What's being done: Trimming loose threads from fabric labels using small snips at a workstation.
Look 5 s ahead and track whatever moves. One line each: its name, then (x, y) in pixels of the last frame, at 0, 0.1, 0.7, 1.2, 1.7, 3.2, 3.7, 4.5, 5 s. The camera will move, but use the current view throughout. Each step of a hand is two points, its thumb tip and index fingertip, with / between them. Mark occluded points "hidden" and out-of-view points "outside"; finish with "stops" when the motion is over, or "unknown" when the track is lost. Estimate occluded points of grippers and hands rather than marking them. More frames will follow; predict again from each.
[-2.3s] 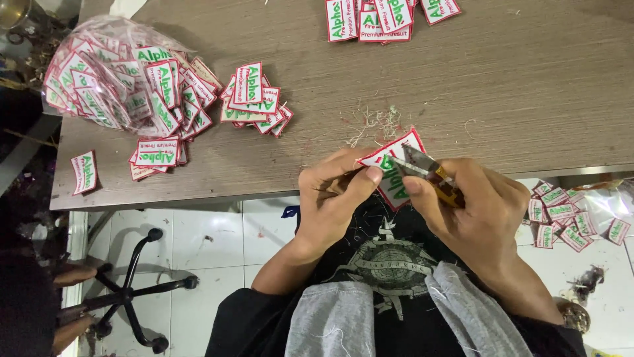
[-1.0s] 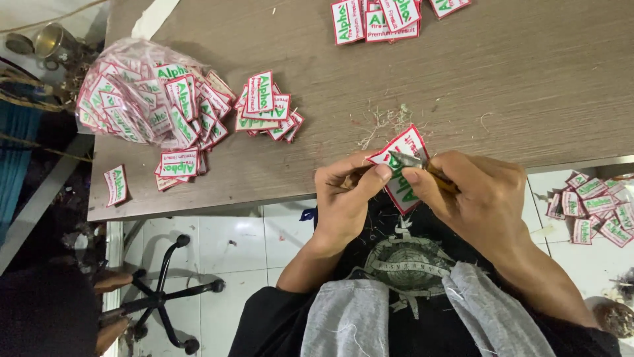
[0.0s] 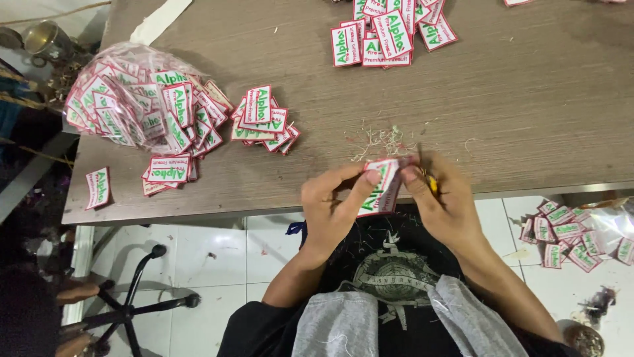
large white embroidered label with red border: (381, 185) (377, 175) (377, 160) (389, 200) (392, 161) (383, 199) (387, 202) (394, 207) (391, 198)
yellow-handled thread snips: (426, 175) (423, 163) (412, 180) (440, 172) (455, 194) hidden hidden (449, 198) (456, 168)
left hand: (376, 176)/(371, 170) (368, 169)/(364, 164) (363, 167)/(370, 161) (379, 185)/(381, 176) (348, 182)/(356, 184) (371, 188)/(373, 182) (378, 193)/(376, 186) (383, 197)/(381, 188) (380, 194)/(377, 183)
right hand: (410, 168)/(402, 167) (432, 173)/(415, 165) (394, 180)/(415, 178) (400, 184)/(417, 151) (419, 167)/(428, 170) (408, 189)/(414, 196) (407, 189)/(417, 199) (412, 193)/(424, 204) (444, 181)/(449, 159)

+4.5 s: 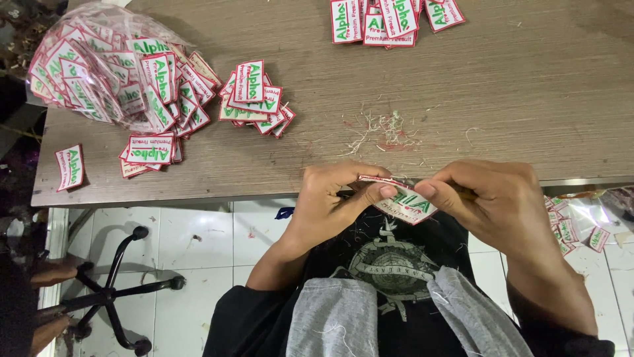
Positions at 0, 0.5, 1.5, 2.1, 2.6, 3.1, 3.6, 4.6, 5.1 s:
large white embroidered label with red border: (402, 200) (402, 191) (408, 198) (400, 187) (377, 172) (379, 174) (382, 176) stops
yellow-handled thread snips: (462, 192) (471, 160) (437, 182) (498, 160) (480, 164) (444, 191) (449, 194) (457, 191) (458, 191)
left hand: (393, 190)/(390, 179) (390, 187)/(386, 174) (401, 192)/(396, 181) (391, 178)/(372, 189) (381, 170)/(371, 184) (379, 169)/(365, 190) (380, 171)/(369, 191) (384, 176)/(374, 196) (384, 175)/(378, 185)
right hand: (423, 185)/(433, 197) (460, 175)/(463, 150) (413, 182)/(429, 191) (451, 186)/(455, 149) (486, 179)/(463, 162) (421, 197)/(447, 182) (426, 202)/(453, 186) (435, 199)/(466, 189) (434, 198)/(469, 190)

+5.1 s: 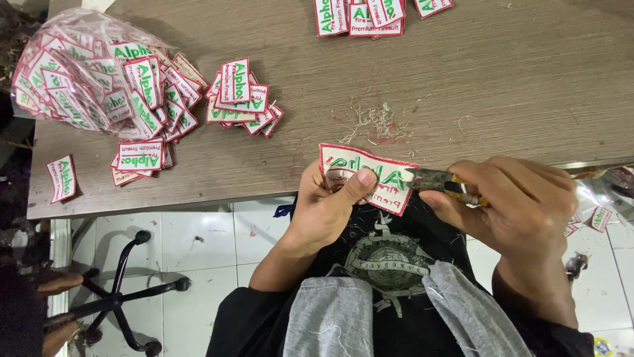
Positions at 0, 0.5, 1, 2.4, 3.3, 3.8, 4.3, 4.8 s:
large white embroidered label with red border: (368, 178) (363, 175) (366, 176) (387, 159) (374, 155) (379, 146) (370, 178) (363, 196)
yellow-handled thread snips: (446, 184) (447, 182) (447, 180) (464, 155) (443, 155) (449, 149) (404, 165) (412, 174)
left hand: (369, 172)/(364, 183) (366, 171)/(356, 186) (369, 170)/(362, 186) (267, 129)/(279, 118) (306, 164)/(324, 160) (352, 151)/(354, 144) (356, 167)/(359, 170) (359, 175)/(359, 186)
right hand: (422, 193)/(458, 183) (421, 191)/(456, 180) (421, 188)/(458, 181) (423, 154)/(429, 164) (412, 141)/(410, 154) (447, 161)/(440, 145) (385, 167)/(409, 155) (393, 183)/(421, 180)

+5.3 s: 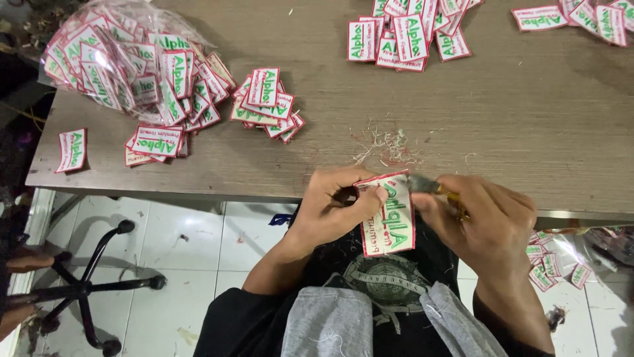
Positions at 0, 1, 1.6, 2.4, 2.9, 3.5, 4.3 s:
large white embroidered label with red border: (386, 213) (392, 219) (397, 195) (398, 199) (401, 202) (397, 218) (403, 196)
left hand: (385, 189)/(379, 205) (392, 203)/(398, 194) (398, 190)/(402, 182) (387, 184)/(402, 180) (392, 187)/(400, 182) (401, 195)/(378, 219) (404, 185)/(411, 176)
right hand: (414, 202)/(440, 190) (417, 204)/(421, 197) (428, 199)/(439, 179) (417, 198)/(448, 184) (420, 208)/(449, 197) (419, 206)/(447, 204) (424, 195)/(432, 184)

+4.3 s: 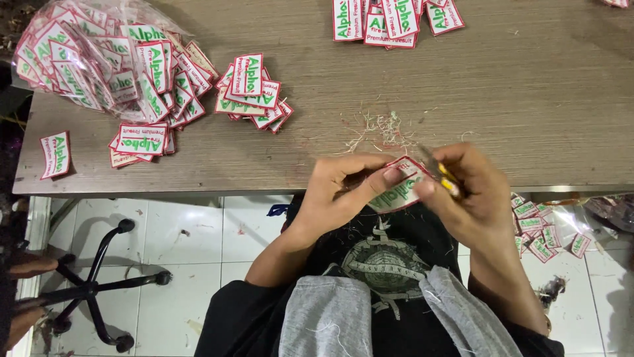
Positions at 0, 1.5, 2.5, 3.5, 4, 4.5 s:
large white embroidered label with red border: (398, 184) (417, 155) (410, 157) (384, 174) (387, 179) (394, 182)
yellow-handled thread snips: (440, 174) (492, 155) (486, 160) (430, 168) (425, 172) (426, 176)
left hand: (398, 173)/(405, 163) (353, 142)/(371, 140) (324, 117)/(308, 79) (376, 156)/(378, 150) (380, 166)/(387, 158) (380, 166)/(384, 156)
right hand: (421, 181)/(428, 169) (469, 147)/(465, 158) (461, 148)/(458, 163) (418, 181)/(437, 179) (407, 181)/(435, 179) (414, 181)/(437, 192)

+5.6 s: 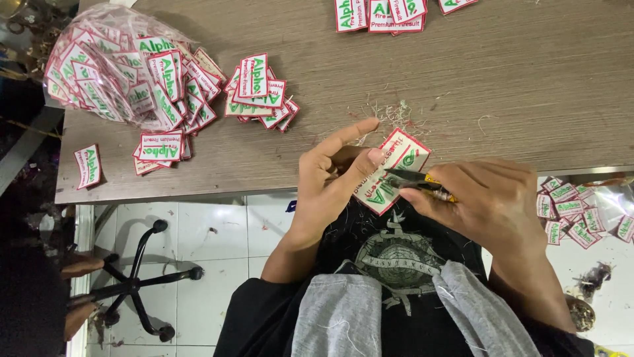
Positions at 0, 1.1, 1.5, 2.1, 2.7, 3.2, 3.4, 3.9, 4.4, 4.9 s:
large white embroidered label with red border: (390, 173) (399, 174) (397, 170) (375, 186) (374, 196) (375, 195) (373, 195) (378, 189) (372, 165) (385, 167)
yellow-handled thread snips: (423, 182) (456, 160) (452, 168) (439, 167) (440, 173) (440, 176) (437, 170) (434, 169) (434, 165) (440, 161)
left hand: (383, 154)/(379, 124) (382, 153)/(389, 139) (322, 111)/(314, 74) (386, 178)/(390, 174) (386, 187)/(393, 182) (391, 190)/(394, 183) (389, 193)/(393, 180) (392, 186)/(390, 174) (371, 154)/(370, 139) (378, 162)/(376, 143)
right hand: (401, 188)/(440, 188) (430, 165)/(444, 158) (423, 159)/(428, 177) (421, 179)/(445, 154) (425, 189)/(446, 158) (428, 191)/(447, 160) (421, 181)/(444, 162) (421, 179)/(445, 166) (422, 181)/(440, 172) (427, 173)/(452, 180)

